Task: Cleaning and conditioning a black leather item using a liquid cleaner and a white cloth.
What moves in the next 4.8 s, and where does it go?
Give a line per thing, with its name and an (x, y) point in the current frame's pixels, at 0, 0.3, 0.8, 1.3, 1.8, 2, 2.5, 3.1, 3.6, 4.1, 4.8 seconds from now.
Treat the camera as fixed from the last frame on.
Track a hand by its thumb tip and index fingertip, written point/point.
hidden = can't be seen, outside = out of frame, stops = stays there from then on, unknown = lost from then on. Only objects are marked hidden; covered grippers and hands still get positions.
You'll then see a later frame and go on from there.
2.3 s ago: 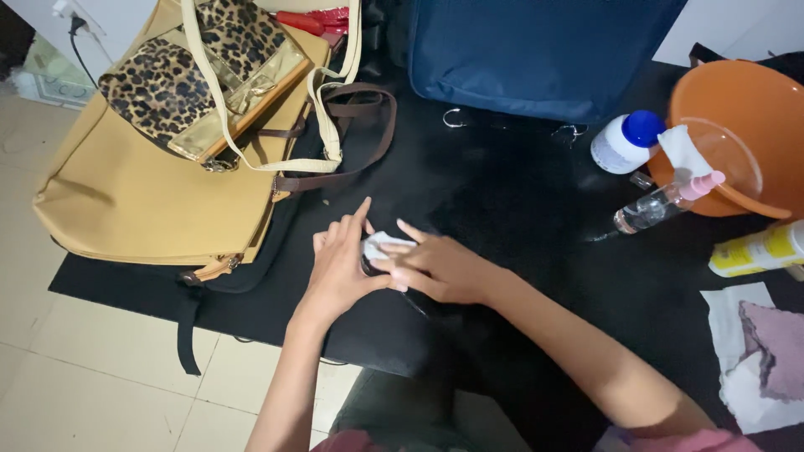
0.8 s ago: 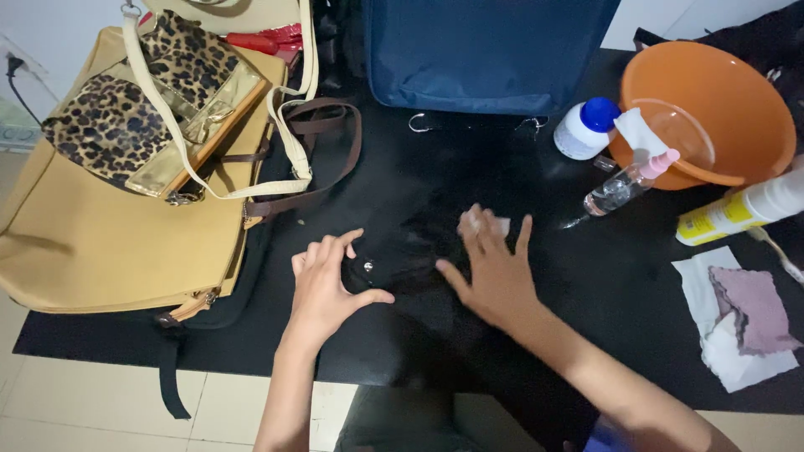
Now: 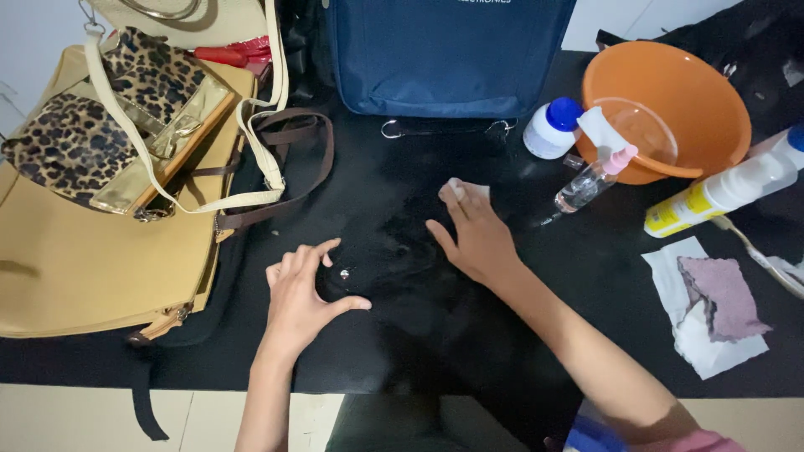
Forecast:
white cleaning cloth: (466, 195) (484, 232) (448, 238) (434, 235) (432, 181) (428, 239) (435, 227) (342, 252) (377, 261) (439, 225) (393, 256)
left hand: (369, 311)/(339, 243) (369, 310)/(338, 242) (373, 308)/(344, 246) (373, 306)/(345, 247) (372, 305)/(347, 251) (372, 308)/(349, 251) (372, 306)/(349, 253) (360, 304)/(311, 225) (373, 319)/(339, 239) (366, 304)/(341, 249) (360, 293)/(344, 249)
right hand: (431, 222)/(440, 187) (459, 272)/(460, 234) (433, 291)/(430, 249) (424, 286)/(416, 251) (424, 217)/(414, 186) (433, 279)/(414, 257) (436, 269)/(418, 242) (337, 306)/(322, 275) (381, 319)/(372, 286) (420, 271)/(423, 241) (391, 321)/(381, 279)

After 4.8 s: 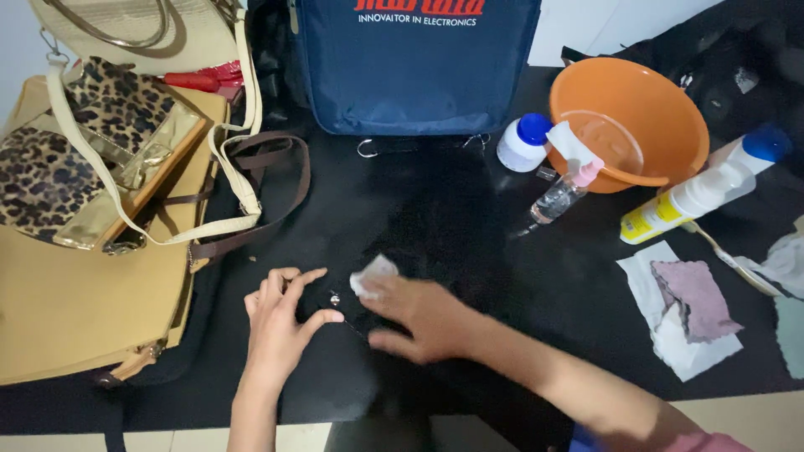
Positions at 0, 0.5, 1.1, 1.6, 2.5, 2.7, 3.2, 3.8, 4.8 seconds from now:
white cleaning cloth: (373, 277) (407, 212) (393, 278) (512, 287) stops
yellow and white pump bottle: (681, 205) (681, 205) (681, 205) (681, 205) (544, 341) (537, 381) (466, 422) (547, 331) (435, 308)
clear plastic bottle cap: (730, 181) (730, 181) (730, 181) (730, 181) (489, 302) (463, 314) (389, 348) (275, 399) (305, 356)
black leather item with snaps: (440, 295) (440, 297) (440, 294) (439, 306) (454, 309) stops
left hand: (342, 316)/(323, 272) (340, 312)/(322, 271) (342, 316)/(321, 271) (333, 319)/(313, 266) (574, 408)/(588, 303) (545, 401)/(507, 352) (428, 427)/(399, 415) (257, 360)/(277, 387) (276, 324)/(323, 354)
right hand: (374, 344)/(363, 300) (394, 254)/(389, 214) (394, 316)/(388, 296) (557, 264)/(571, 248) (544, 388)/(521, 300) (521, 425)/(500, 376) outside/(415, 417) (524, 352)/(497, 282) (398, 318)/(373, 281)

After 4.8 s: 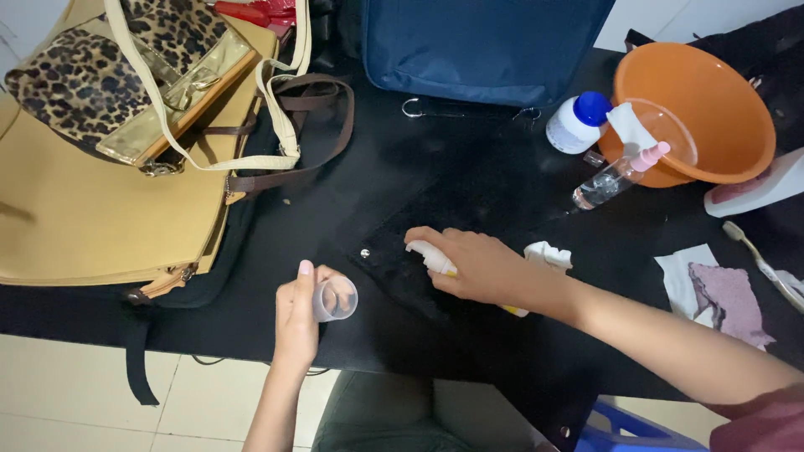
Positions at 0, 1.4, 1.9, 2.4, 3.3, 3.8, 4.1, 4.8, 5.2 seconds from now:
white cleaning cloth: (548, 256) (548, 256) (548, 256) (548, 256) (548, 256) (548, 256) (548, 256) (548, 256) (538, 239)
yellow and white pump bottle: (462, 275) (583, 243) (574, 203) (561, 201) (519, 351) (523, 353) (772, 239) (750, 210) (750, 210)
clear plastic bottle cap: (334, 298) (337, 301) (337, 299) (336, 300) (466, 311) (494, 329) outside outside outside
left hand: (311, 261)/(352, 299) (309, 265)/(350, 305) (308, 265)/(350, 302) (308, 265)/(346, 306) (491, 321)/(470, 235) (515, 352)/(484, 245) (365, 271)/(345, 216) (363, 268)/(346, 227) (493, 266)/(486, 224)
right hand: (430, 275)/(407, 237) (546, 233)/(532, 203) (538, 185)/(539, 149) (524, 184)/(524, 153) (473, 359)/(449, 285) (492, 365)/(481, 299) outside (661, 230)/(659, 218) (558, 239)/(552, 249)

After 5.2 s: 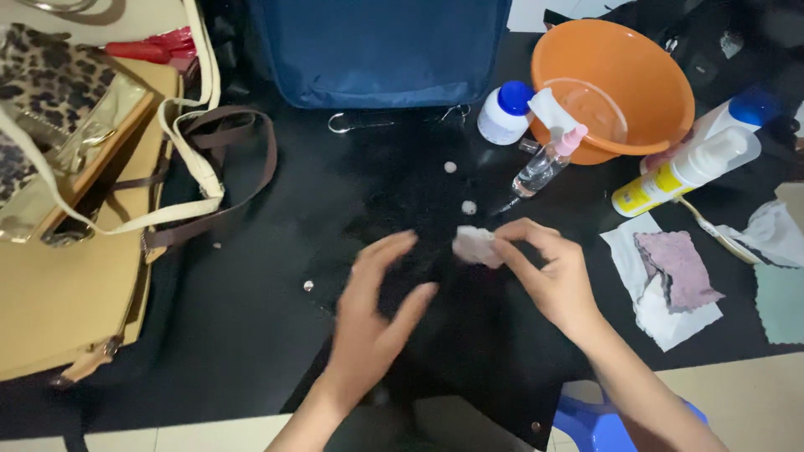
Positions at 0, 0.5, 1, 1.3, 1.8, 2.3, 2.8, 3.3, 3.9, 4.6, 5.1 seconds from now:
white cleaning cloth: (476, 246) (492, 250) (505, 259) (492, 266) (458, 248) (454, 279) (460, 271) (480, 252) (487, 265) (458, 248) (468, 268)
left hand: (427, 287)/(414, 244) (472, 293)/(459, 295) (501, 293)/(488, 275) (458, 245)/(450, 257) (455, 241)/(457, 246) (421, 229)/(440, 251) (413, 226)/(427, 240) (420, 215)/(442, 230) (493, 285)/(477, 247) (435, 259)/(436, 231) (368, 237)/(420, 214)
right hand: (494, 243)/(492, 253) (534, 217)/(519, 239) (537, 198)/(522, 225) (547, 200)/(532, 221) (468, 257)/(477, 265) (474, 253)/(474, 263) (475, 266)/(475, 269) (514, 234)/(518, 231) (515, 232)/(513, 229) (488, 237)/(489, 222) (530, 257)/(506, 264)

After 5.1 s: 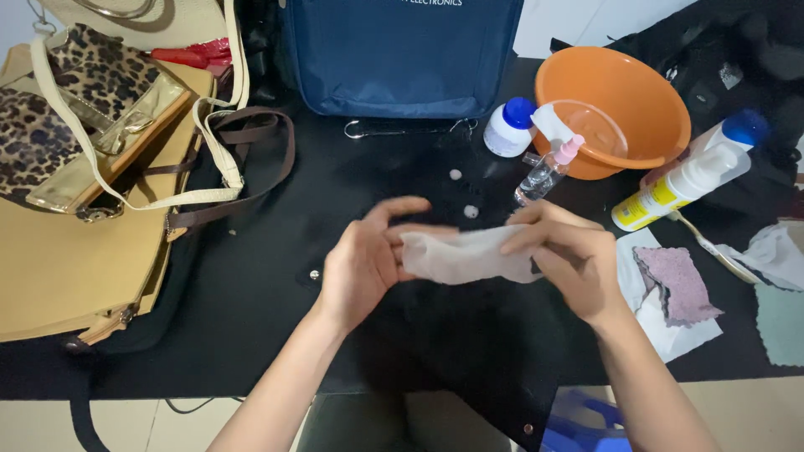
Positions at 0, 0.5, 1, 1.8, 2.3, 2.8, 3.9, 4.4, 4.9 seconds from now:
white cleaning cloth: (467, 255) (425, 273) (413, 211) (328, 253) (339, 260) (345, 259) (425, 234) (446, 176) (411, 208)
black leather item with snaps: (435, 286) (435, 286) (435, 286) (422, 286) (423, 285) (423, 285) (422, 278) stops
left hand: (376, 218)/(425, 205) (416, 258)/(430, 255) (313, 254)/(312, 234) (327, 295)/(298, 261) (334, 297)/(293, 259) (334, 299)/(291, 257) (349, 295)/(308, 259) stops
right hand: (525, 245)/(503, 252) (435, 324)/(423, 292) (438, 207)/(413, 204) (324, 316)/(310, 270) (348, 313)/(327, 283) (353, 317)/(335, 282) (417, 291)/(411, 249) (430, 214)/(427, 176) (419, 247)/(397, 219)

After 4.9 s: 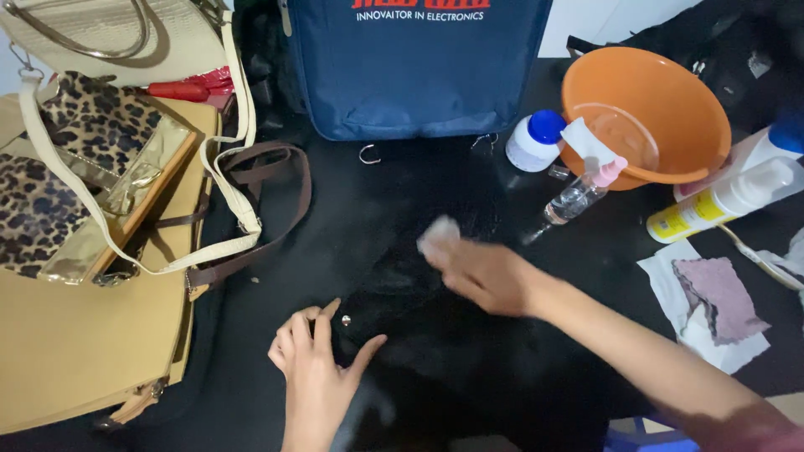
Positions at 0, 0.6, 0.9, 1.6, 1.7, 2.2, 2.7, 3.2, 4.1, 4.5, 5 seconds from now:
white cleaning cloth: (440, 240) (415, 255) (477, 173) (407, 258) (415, 287) (357, 291) (446, 218) (446, 241) (409, 260) (429, 244) (424, 241)
left hand: (382, 340)/(336, 304) (378, 339)/(336, 305) (378, 339)/(334, 305) (383, 344)/(334, 314) (385, 342)/(338, 315) (373, 342)/(326, 286) (383, 347)/(351, 291) stops
right hand: (452, 282)/(425, 253) (430, 292)/(401, 275) (458, 206)/(456, 176) (404, 321)/(388, 276) (422, 356)/(398, 309) (360, 352)/(341, 308) (435, 252)/(424, 229) (447, 290)/(430, 255) (398, 320)/(386, 271) (414, 309)/(410, 253) (402, 305)/(401, 248)

